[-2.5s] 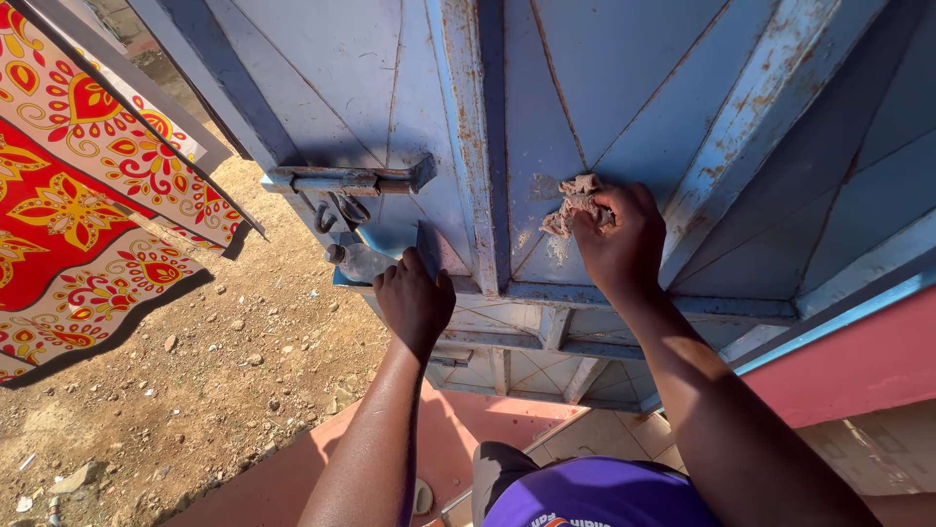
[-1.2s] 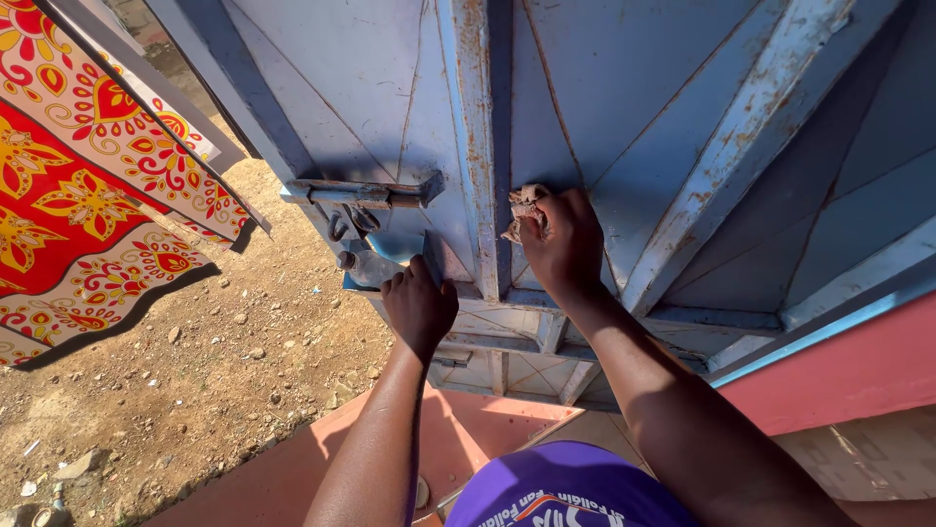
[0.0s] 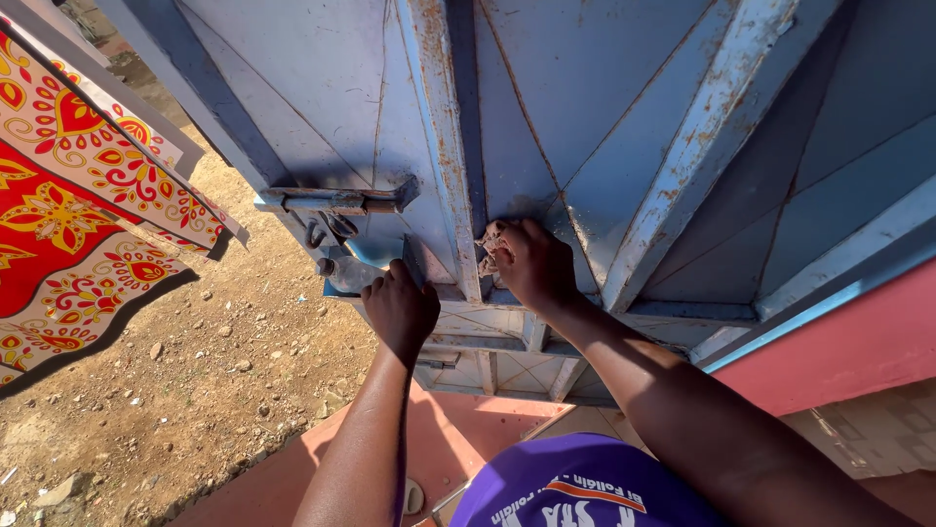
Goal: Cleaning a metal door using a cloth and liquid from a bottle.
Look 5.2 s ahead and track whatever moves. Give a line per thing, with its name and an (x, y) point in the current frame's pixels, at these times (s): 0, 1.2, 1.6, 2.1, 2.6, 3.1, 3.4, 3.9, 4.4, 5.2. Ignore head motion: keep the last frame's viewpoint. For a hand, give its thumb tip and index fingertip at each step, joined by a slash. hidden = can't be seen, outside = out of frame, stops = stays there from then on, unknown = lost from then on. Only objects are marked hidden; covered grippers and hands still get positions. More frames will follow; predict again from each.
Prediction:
crumpled beige cleaning cloth: (493, 247) (537, 260) (541, 250) (561, 241) (568, 244) (575, 272) (610, 219) (596, 262) (589, 256) (590, 251)
right hand: (500, 251)/(498, 228) (544, 271)/(540, 250) (548, 256)/(549, 236) (563, 250)/(572, 231) (573, 252)/(577, 229) (578, 276)/(590, 261) (618, 227)/(640, 213) (599, 267)/(611, 259) (598, 263)/(610, 257) (597, 256)/(613, 247)

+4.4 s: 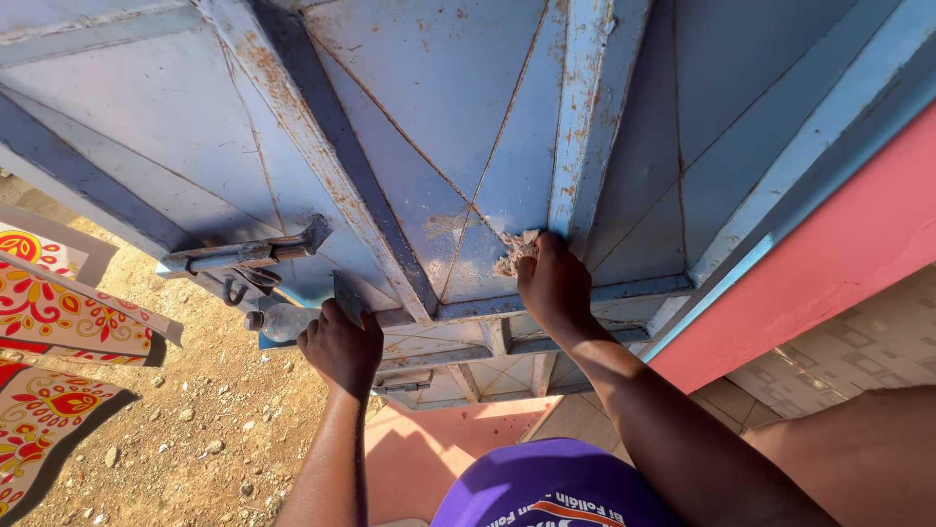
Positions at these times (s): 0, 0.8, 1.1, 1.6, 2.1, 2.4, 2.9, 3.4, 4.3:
crumpled beige cleaning cloth: (518, 252) (518, 247) (517, 200) (462, 196) (444, 251) (463, 252) (490, 238) (499, 201) (506, 208)
right hand: (527, 257)/(538, 248) (525, 250)/(538, 239) (522, 202)/(534, 193) (456, 204)/(474, 191) (452, 257)/(460, 243) (467, 258)/(480, 233) (496, 244)/(505, 225) (501, 204)/(515, 186) (509, 211)/(523, 200)

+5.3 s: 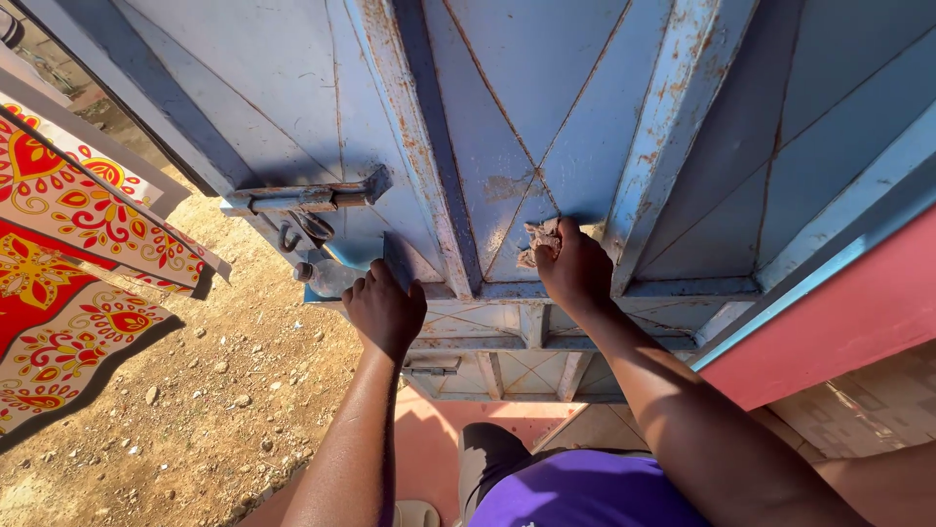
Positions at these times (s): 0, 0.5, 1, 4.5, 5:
crumpled beige cleaning cloth: (540, 242) (514, 256) (441, 257) (432, 278) (435, 270)
left hand: (413, 283)/(384, 276) (412, 283)/(383, 274) (440, 290)/(415, 261) (425, 286)/(411, 267) (423, 284)/(412, 264)
right hand: (543, 247)/(559, 236) (517, 259)/(530, 245) (436, 266)/(448, 250) unknown

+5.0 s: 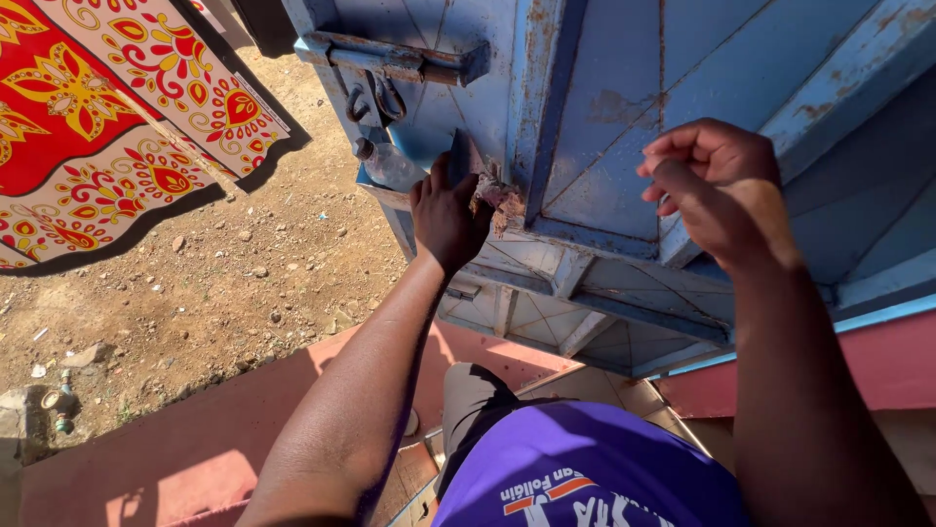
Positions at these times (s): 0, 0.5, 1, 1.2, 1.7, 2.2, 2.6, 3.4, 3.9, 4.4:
crumpled beige cleaning cloth: (497, 196) (486, 187) (491, 197) (499, 195) (594, 119) (595, 126) (576, 169) (579, 180) (606, 135) (615, 145)
left hand: (481, 208)/(475, 184) (484, 204)/(475, 173) (485, 212)/(479, 178) (492, 214)/(481, 180) (509, 220)/(479, 190) (504, 218)/(478, 183) (500, 217)/(477, 186) stops
right hand: (657, 165)/(651, 157) (478, 190)/(487, 167) (475, 206)/(486, 180) (492, 199)/(500, 175) (601, 143)/(595, 117) (599, 152)/(600, 120) (581, 182)/(587, 153) (585, 191)/(589, 169) (604, 147)/(618, 125) (619, 153)/(629, 134)

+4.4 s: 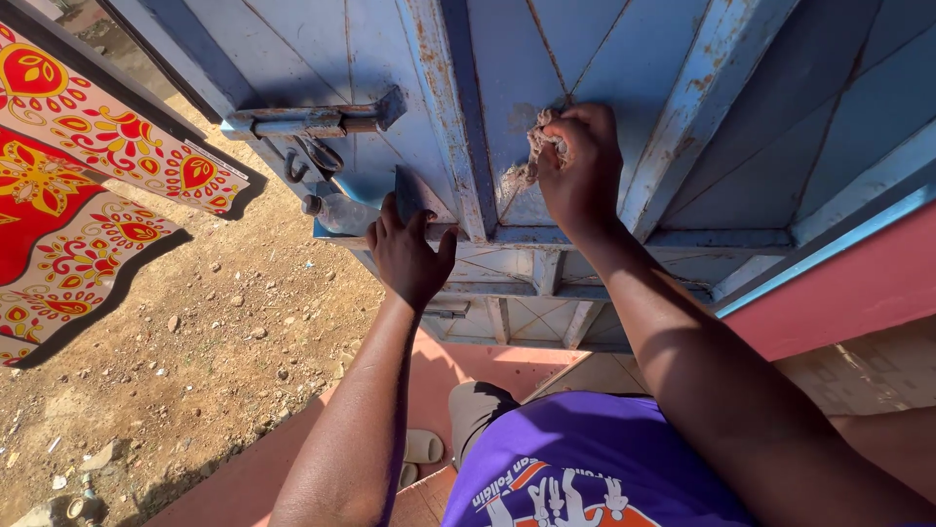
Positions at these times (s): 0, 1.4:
crumpled beige cleaning cloth: (543, 143) (485, 141)
right hand: (548, 149)/(551, 132) (495, 148)/(490, 137)

